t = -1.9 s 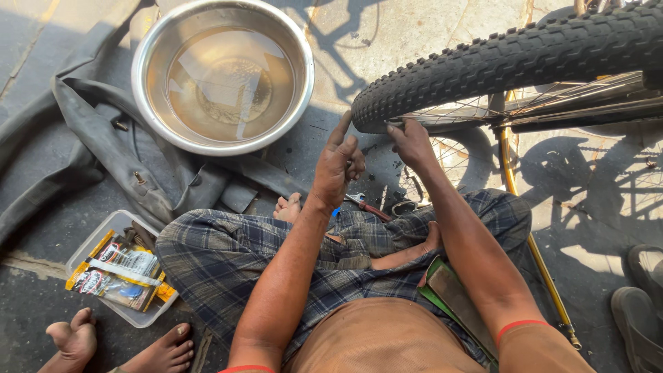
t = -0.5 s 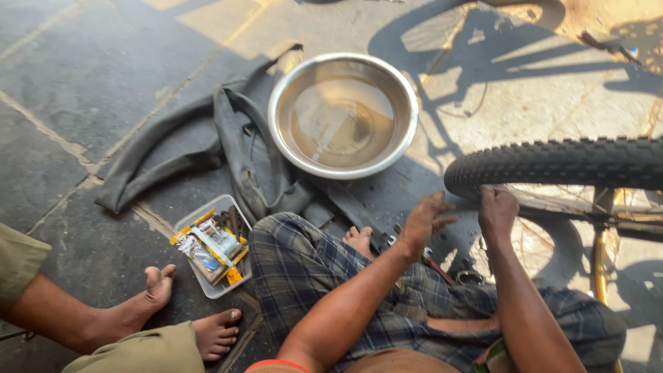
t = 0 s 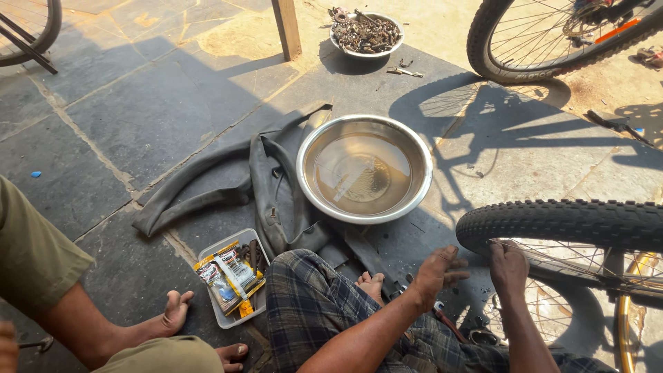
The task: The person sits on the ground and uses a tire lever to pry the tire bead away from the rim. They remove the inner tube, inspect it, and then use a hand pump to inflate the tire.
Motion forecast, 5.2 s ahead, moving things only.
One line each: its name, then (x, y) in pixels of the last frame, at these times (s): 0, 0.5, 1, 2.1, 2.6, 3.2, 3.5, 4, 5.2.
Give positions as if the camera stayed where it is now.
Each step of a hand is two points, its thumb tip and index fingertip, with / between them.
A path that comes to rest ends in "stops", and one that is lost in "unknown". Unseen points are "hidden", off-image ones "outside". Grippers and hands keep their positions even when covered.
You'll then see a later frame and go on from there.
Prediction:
red bicycle's black front wheel: (585, 243) (585, 243) (585, 243) (585, 243) (585, 243) (585, 243) (585, 243) (585, 243) (613, 213)
left hand: (450, 245)/(455, 249) (451, 244)/(456, 248) (454, 245)/(460, 251) (448, 245)/(454, 251) (442, 245)/(450, 253) (438, 257)/(438, 265) (438, 256)/(437, 263) (446, 258)/(443, 259) (662, 230)/outside
right hand: (494, 238)/(495, 241) (491, 242)/(494, 241) (492, 245)/(494, 236) (490, 236)/(489, 239) (489, 235)/(488, 239) (483, 232)/(484, 234) (478, 243)/(477, 235) (483, 241)/(483, 232) (488, 272)/(490, 265)

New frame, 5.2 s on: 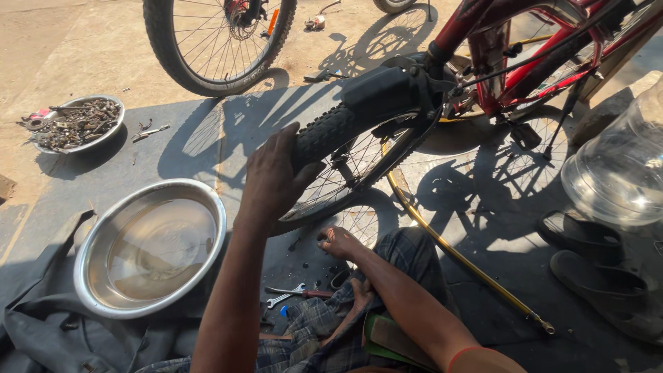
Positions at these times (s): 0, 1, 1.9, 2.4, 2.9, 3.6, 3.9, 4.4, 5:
red bicycle's black front wheel: (334, 155) (339, 159) (340, 160) (337, 160) (331, 166) (341, 168) (355, 166) (341, 169) (346, 179)
yellow air hose: (435, 236) (435, 236) (435, 236) (435, 236) (435, 236) (435, 236) (435, 236) (451, 227) (451, 227)
left hand: (322, 168)/(296, 123) (304, 189)/(273, 162) (306, 192)/(273, 166) (304, 193)/(272, 168) (284, 217)/(248, 199) (326, 189)/(299, 174) (342, 200)/(313, 154) (306, 232)/(290, 207) (317, 243)/(304, 219)
right hand: (323, 246)/(323, 238) (300, 220)/(299, 215) (298, 221)/(295, 218) (293, 215)/(298, 215) (341, 205)/(340, 210) (378, 196)/(367, 199) (418, 220)/(417, 220) (524, 280)/(521, 292) (566, 282)/(536, 282)

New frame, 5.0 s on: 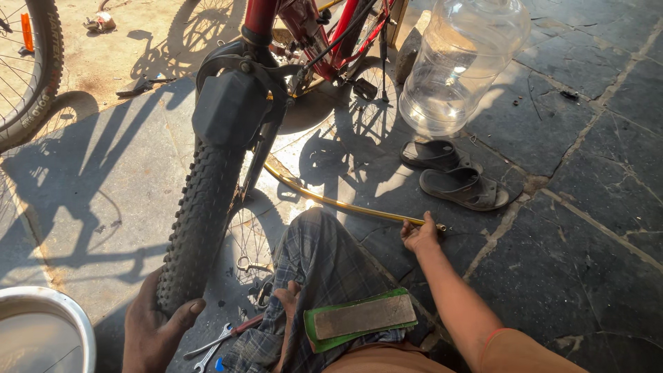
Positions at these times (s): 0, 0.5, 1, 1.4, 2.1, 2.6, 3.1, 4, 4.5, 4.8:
red bicycle's black front wheel: (212, 202) (208, 202) (239, 202) (241, 205) (247, 203) (241, 201) (238, 197) (237, 215) (256, 222) (251, 223)
yellow air hose: (337, 204) (356, 166) (365, 161) (295, 183) (330, 201) (329, 179) (377, 151) (343, 207) (285, 215) (277, 217)
left hand: (201, 298)/(176, 274) (200, 300)/(174, 278) (261, 314)/(223, 279) (264, 314)/(228, 277) (261, 317)/(233, 274) (254, 309)/(228, 275) (269, 307)/(238, 267) (303, 333)/(258, 281) (313, 352)/(263, 269) (314, 355)/(257, 269)
right hand: (435, 208)/(416, 218) (479, 164)/(439, 151) (480, 120)/(459, 101) (357, 233)/(319, 237) (300, 342)/(285, 333) (416, 175)/(393, 161) (490, 125)/(475, 126) (311, 277)/(307, 274) (307, 282)/(303, 282) (302, 278)/(303, 278)

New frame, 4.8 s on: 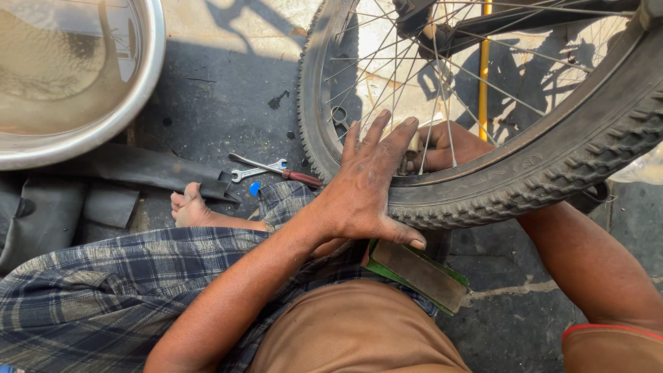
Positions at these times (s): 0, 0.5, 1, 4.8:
red bicycle's black front wheel: (456, 67) (455, 63) (458, 63) (458, 29)
left hand: (419, 249)/(409, 125) (420, 247)/(407, 123) (423, 233)/(417, 144) (440, 221)/(421, 132)

